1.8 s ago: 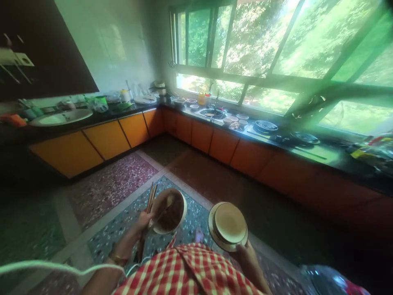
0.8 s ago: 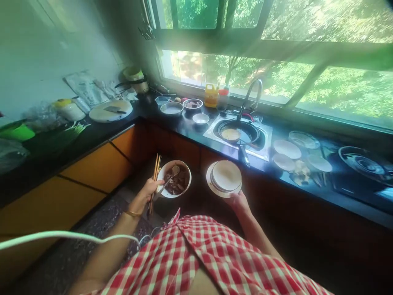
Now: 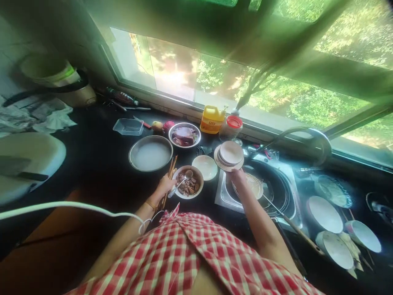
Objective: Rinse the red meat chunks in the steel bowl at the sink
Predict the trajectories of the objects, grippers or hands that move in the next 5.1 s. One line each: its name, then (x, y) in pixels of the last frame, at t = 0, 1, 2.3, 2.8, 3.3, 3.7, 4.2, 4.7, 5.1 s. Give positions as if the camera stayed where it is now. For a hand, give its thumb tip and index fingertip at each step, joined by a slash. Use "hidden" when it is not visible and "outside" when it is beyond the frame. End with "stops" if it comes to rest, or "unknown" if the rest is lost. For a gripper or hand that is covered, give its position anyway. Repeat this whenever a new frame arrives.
bunch of wooden chopsticks: (169, 179) (160, 175) (163, 175) (165, 166) (175, 156) (182, 150) stops
steel bowl of red meat chunks: (185, 135) (185, 135) hidden hidden (236, 169) (239, 172) (243, 172) (247, 177) (243, 171)
left hand: (177, 181)/(174, 173) (165, 175)/(163, 176) (165, 176)/(165, 174) (170, 161)/(170, 165) unknown

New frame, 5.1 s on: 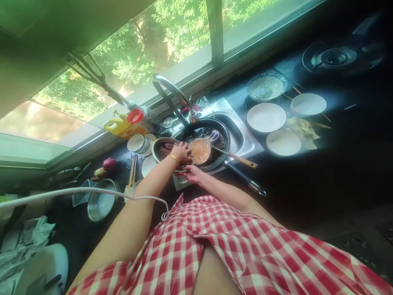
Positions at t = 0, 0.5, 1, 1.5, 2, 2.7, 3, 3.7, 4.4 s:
steel bowl of red meat chunks: (170, 154) (167, 150) (202, 137) (209, 127) (206, 124) (212, 128) (215, 130) (199, 141) (195, 144)
left hand: (192, 159)/(192, 151) (189, 155)/(188, 147) (186, 124)/(188, 123) (177, 133)/(177, 127) (195, 147)/(196, 148) (185, 143)/(186, 142) (191, 135)/(193, 132) (213, 140)/(213, 133) (206, 136)/(206, 133)
right hand: (182, 170)/(179, 168) (180, 166)/(175, 163) (211, 153)/(211, 149) (216, 142)/(219, 141) (214, 140)/(216, 138) (219, 144)/(221, 142) (221, 147)/(224, 145) (209, 155)/(210, 152) (207, 157)/(205, 153)

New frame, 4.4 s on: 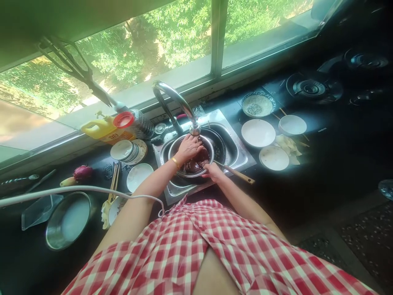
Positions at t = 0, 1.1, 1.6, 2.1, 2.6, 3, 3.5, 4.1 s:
left hand: (202, 147)/(202, 144) (201, 148)/(204, 146) (201, 146)/(202, 143) (199, 146)/(201, 145) (207, 160)/(205, 151) (207, 163)/(205, 152) (204, 152)/(203, 154) (201, 149)/(203, 145)

